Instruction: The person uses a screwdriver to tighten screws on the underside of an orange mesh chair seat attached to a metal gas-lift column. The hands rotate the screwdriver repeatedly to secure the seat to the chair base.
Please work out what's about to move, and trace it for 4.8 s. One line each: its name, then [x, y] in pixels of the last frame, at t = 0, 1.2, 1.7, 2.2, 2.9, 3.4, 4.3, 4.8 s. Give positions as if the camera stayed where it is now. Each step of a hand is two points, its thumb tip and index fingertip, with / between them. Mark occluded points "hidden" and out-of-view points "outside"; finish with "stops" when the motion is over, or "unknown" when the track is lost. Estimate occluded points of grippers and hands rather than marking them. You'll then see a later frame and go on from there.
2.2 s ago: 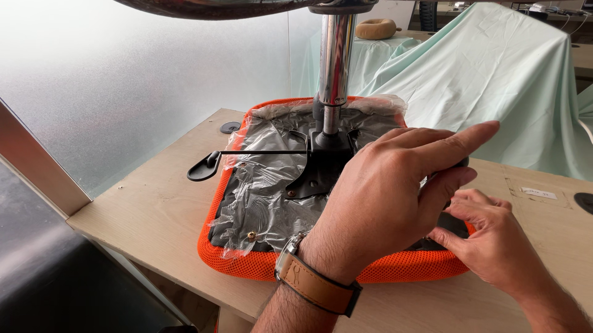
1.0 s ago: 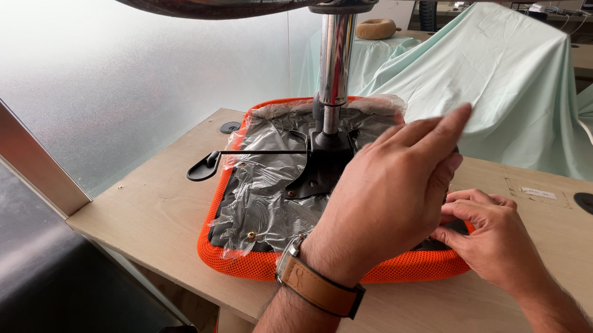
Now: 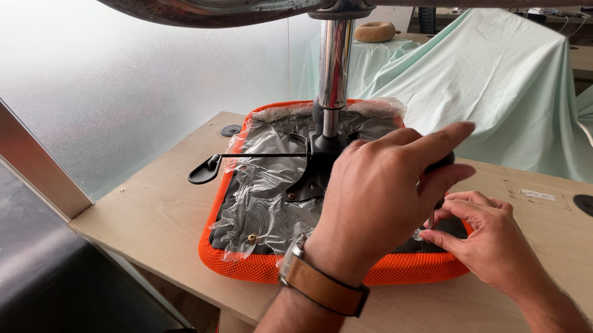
black and red screwdriver: [439, 165] [442, 159] [450, 157] [456, 164] [434, 168] [438, 165] [409, 154] [420, 156]
left hand: [464, 178]/[459, 129] [477, 167]/[456, 94] [478, 164]/[461, 97] [477, 174]/[475, 95] [485, 177]/[428, 154] [477, 180]/[459, 124] [433, 164]/[412, 116] [446, 170]/[426, 116]
right hand: [427, 238]/[439, 222] [429, 232]/[439, 220] [430, 234]/[440, 212] [430, 238]/[438, 211] [422, 238]/[437, 215] [425, 240]/[431, 231] [424, 241]/[426, 218] [420, 238]/[417, 226]

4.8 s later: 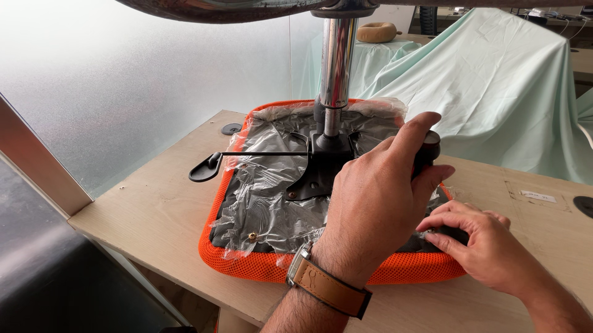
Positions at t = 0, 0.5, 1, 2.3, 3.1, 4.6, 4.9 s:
black and red screwdriver: [424, 155] [422, 154] [421, 154] [424, 154] [425, 155] [353, 149] [356, 150]
small metal screw: [429, 232] [431, 229] [431, 228] [432, 230] [432, 227] [389, 179] [382, 188]
left hand: [451, 170]/[431, 115] [447, 168]/[427, 116] [446, 169]/[426, 115] [449, 171]/[430, 117] [450, 171]/[430, 117] [373, 155]/[358, 113] [376, 156]/[364, 115]
right hand: [422, 238]/[419, 226] [424, 237]/[425, 221] [427, 240]/[432, 216] [427, 237]/[418, 208] [429, 235]/[429, 210] [388, 186]/[382, 177] [379, 193]/[377, 184]

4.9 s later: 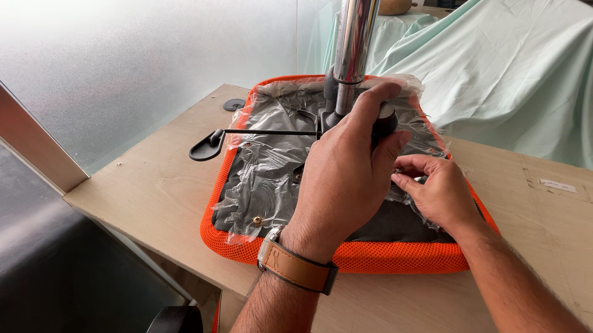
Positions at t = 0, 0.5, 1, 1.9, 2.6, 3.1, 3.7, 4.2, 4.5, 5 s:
black and red screwdriver: [382, 128] [384, 123] [391, 96] [422, 70] [441, 61] [429, 65] [426, 69] [431, 66] [445, 58] [429, 63]
left hand: [405, 135]/[395, 87] [410, 131]/[395, 80] [420, 91]/[399, 45] [442, 67]/outside [463, 66]/[451, 30] [466, 63]/[424, 55] [457, 72]/[437, 38] [457, 64]/[441, 33] [457, 51]/[453, 11] [448, 63]/[430, 38]

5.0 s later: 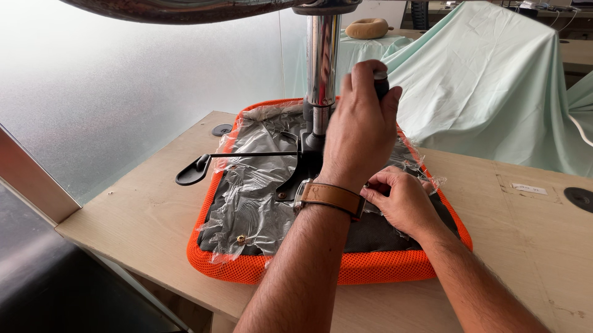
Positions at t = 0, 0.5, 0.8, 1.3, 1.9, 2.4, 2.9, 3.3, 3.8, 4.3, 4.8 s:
black and red screwdriver: [381, 91] [386, 102] [393, 94] [400, 86] [382, 93] [389, 101] [384, 100] [382, 105] [389, 104] [379, 103] [383, 96]
left hand: [396, 90]/[379, 69] [416, 112]/[385, 70] [404, 94]/[387, 56] [406, 83]/[409, 51] [393, 99]/[387, 61] [417, 104]/[388, 75] [414, 97]/[386, 83] [412, 105]/[393, 81] [417, 111]/[386, 88] [406, 107]/[386, 72] [402, 99]/[378, 83]

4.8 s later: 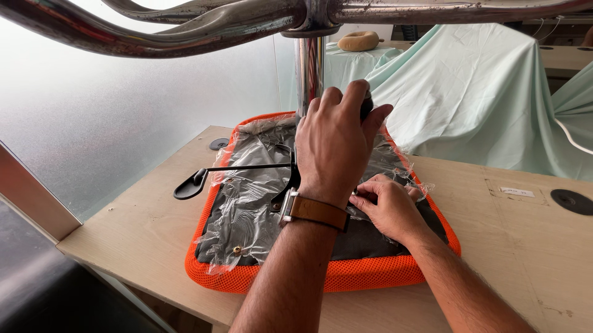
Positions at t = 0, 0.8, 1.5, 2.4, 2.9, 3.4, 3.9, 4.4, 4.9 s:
black and red screwdriver: [366, 109] [368, 109] [374, 108] [359, 130] [357, 109] [377, 112] [379, 113] [375, 103] [384, 101]
left hand: [384, 111]/[361, 96] [390, 112]/[369, 92] [381, 111]/[372, 65] [366, 143]/[353, 92] [370, 115]/[353, 66] [391, 123]/[379, 69] [388, 127]/[380, 79] [383, 103]/[380, 79] [386, 110]/[390, 68]

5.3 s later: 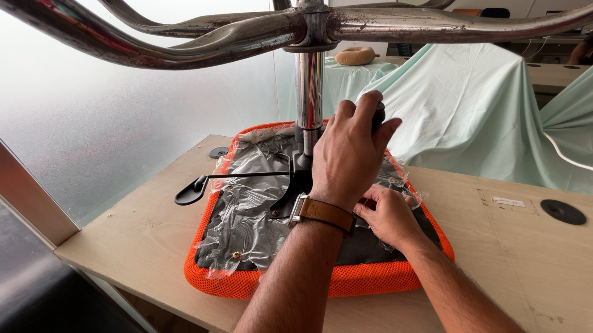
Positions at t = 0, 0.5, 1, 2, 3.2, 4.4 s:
left hand: [395, 122]/[377, 98] [393, 118]/[370, 103] [391, 118]/[373, 101] [378, 116]/[383, 84] [388, 116]/[372, 101] [385, 111]/[384, 86]

